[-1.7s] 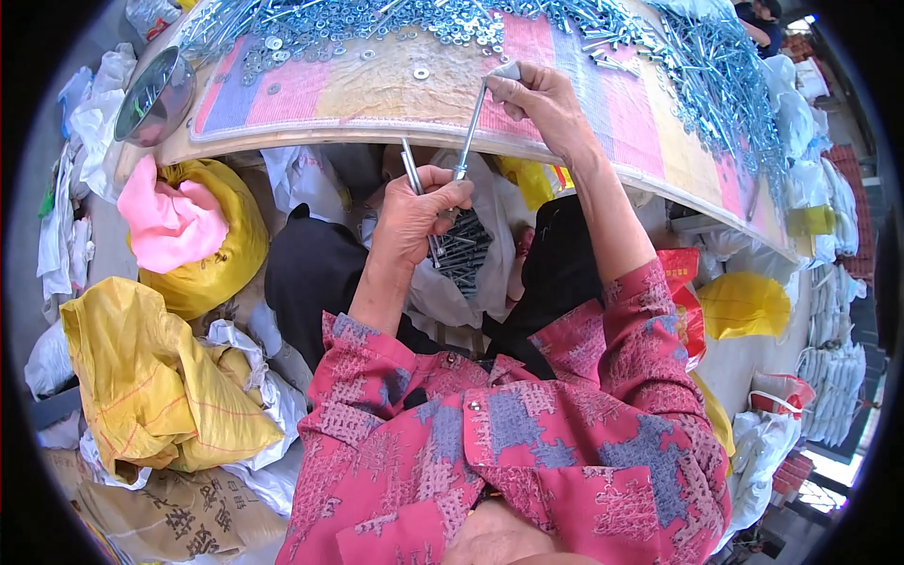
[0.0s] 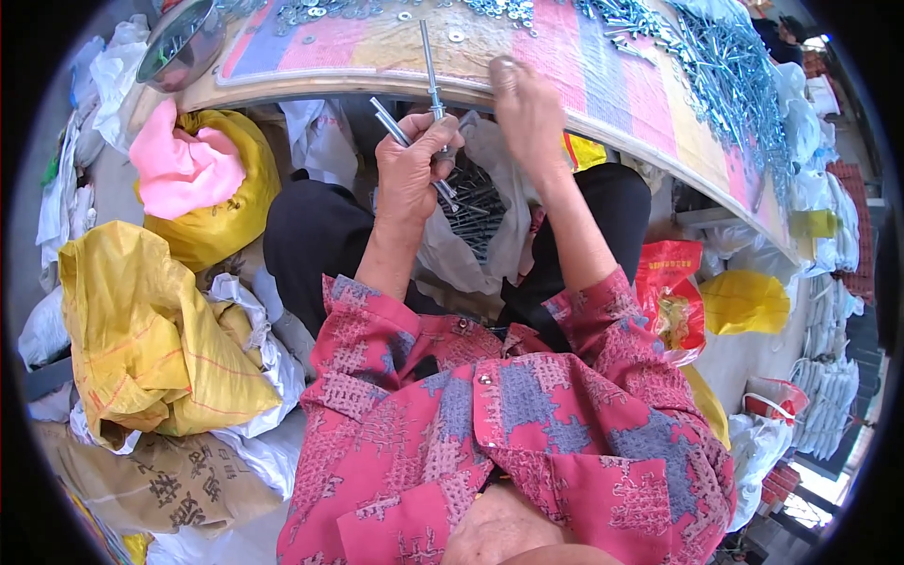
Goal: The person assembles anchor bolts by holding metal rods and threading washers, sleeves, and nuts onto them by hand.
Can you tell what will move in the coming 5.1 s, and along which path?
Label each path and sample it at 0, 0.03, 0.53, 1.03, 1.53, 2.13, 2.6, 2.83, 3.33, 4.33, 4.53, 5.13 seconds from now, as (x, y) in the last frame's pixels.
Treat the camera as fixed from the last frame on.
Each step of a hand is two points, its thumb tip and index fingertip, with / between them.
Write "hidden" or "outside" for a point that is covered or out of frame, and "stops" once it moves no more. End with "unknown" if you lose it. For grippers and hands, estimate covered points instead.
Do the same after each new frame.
long steel anchor bolt: (432, 88) (433, 87) (412, 83) (428, 99) (478, 150) hidden hidden hidden hidden hidden hidden hidden
long steel anchor bolt: (412, 151) (413, 151) (395, 146) (406, 161) (454, 153) (515, 168) (536, 124) (527, 105) (508, 108) (485, 93) (478, 109) (456, 92)
long steel anchor bolt: (411, 160) (411, 159) (394, 154) (404, 169) (434, 159) (475, 204) (487, 167) (479, 153) (466, 143) (434, 153) (441, 175) (426, 153)
short metal sleeve: hidden hidden hidden hidden hidden hidden hidden (623, 44) (565, 62) (479, 101) (464, 164) (447, 149)
left hand: (451, 125)/(449, 124) (450, 124)/(448, 123) (432, 117)/(430, 117) (441, 134)/(438, 132) (456, 177)/(441, 164) (505, 183)/(515, 195) (515, 143)/(521, 168) (507, 128)/(523, 150) (499, 128)/(507, 143) (474, 120)/(481, 133) (468, 135)/(480, 148) (449, 114)/(463, 115)
right hand: (466, 95)/(472, 89) (458, 103)/(468, 90) (350, 284)/(318, 246) (452, 116)/(451, 102) (466, 171)/(470, 162) (533, 139)/(526, 143) (626, 57)/(627, 51) (623, 52)/(626, 49) (581, 64)/(567, 67) (479, 87)/(469, 82) (469, 124)/(460, 127) (451, 34)/(464, 27)

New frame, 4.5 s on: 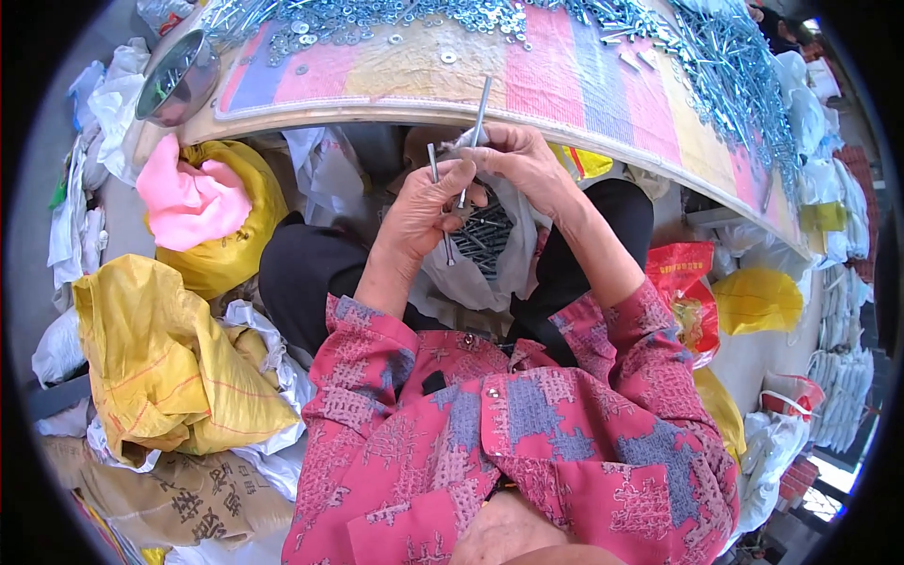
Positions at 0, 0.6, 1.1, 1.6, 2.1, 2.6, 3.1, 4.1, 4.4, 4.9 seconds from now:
long steel anchor bolt: (475, 134) (451, 116) (444, 123) (417, 105) (487, 124) (487, 128) (486, 119) (427, 87) (427, 90) (410, 99)
long steel anchor bolt: (441, 203) (425, 182) (416, 181) (397, 170) (451, 186) (458, 188) (447, 177) (422, 171) (416, 167) (373, 153)
short metal sleeve: (463, 191) (446, 176) (442, 185) (420, 165) (473, 191) (479, 188) (472, 177) hidden hidden hidden
left hand: (465, 161)/(480, 173) (445, 141)/(460, 140) (453, 145)/(461, 137) (425, 125)/(432, 123) (488, 157)/(491, 154) (489, 154)/(492, 156) (485, 151)/(482, 150) (444, 137)/(437, 136) (442, 132)/(440, 131) (395, 135)/(402, 138)
right hand: (466, 151)/(457, 153) (444, 53)/(457, 43) (442, 60)/(441, 55) (428, 18)/(431, 13) (505, 56)/(494, 72) (496, 58)/(495, 76) (517, 37)/(530, 40) (438, 153)/(431, 127) (440, 150)/(439, 125) (378, 226)/(355, 192)

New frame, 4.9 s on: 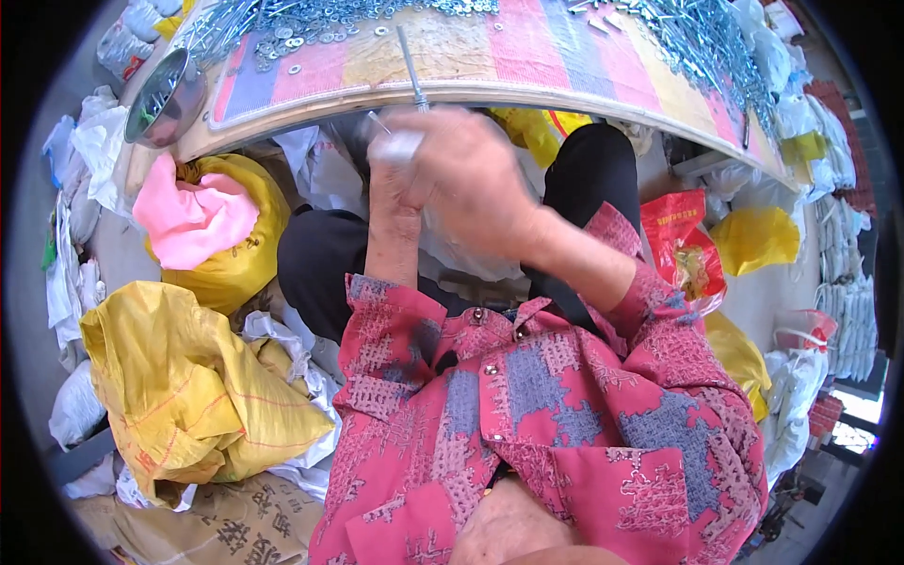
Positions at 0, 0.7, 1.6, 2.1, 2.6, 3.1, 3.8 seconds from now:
long steel anchor bolt: (384, 130) hidden (513, 99) (506, 110) (460, 90) (492, 107) (386, 101)
short metal sleeve: hidden hidden (562, 31) (517, 77) (458, 94) (441, 109) (416, 134)
small steel washer: hidden hidden hidden hidden hidden (520, 52) (394, 108)
left hand: (404, 110)/(410, 113) (501, 175)/(490, 139) (517, 125)/(522, 138) (509, 126)/(513, 144) (464, 111)/(478, 127) (486, 126)/(494, 149) (414, 106)/(423, 102)
right hand: (407, 189)/(382, 158) (482, 146)/(484, 143) (575, 32)/(566, 41) (517, 54)/(507, 60) (468, 67)/(453, 84) (526, 35)/(521, 49) (399, 47)/(408, 61)

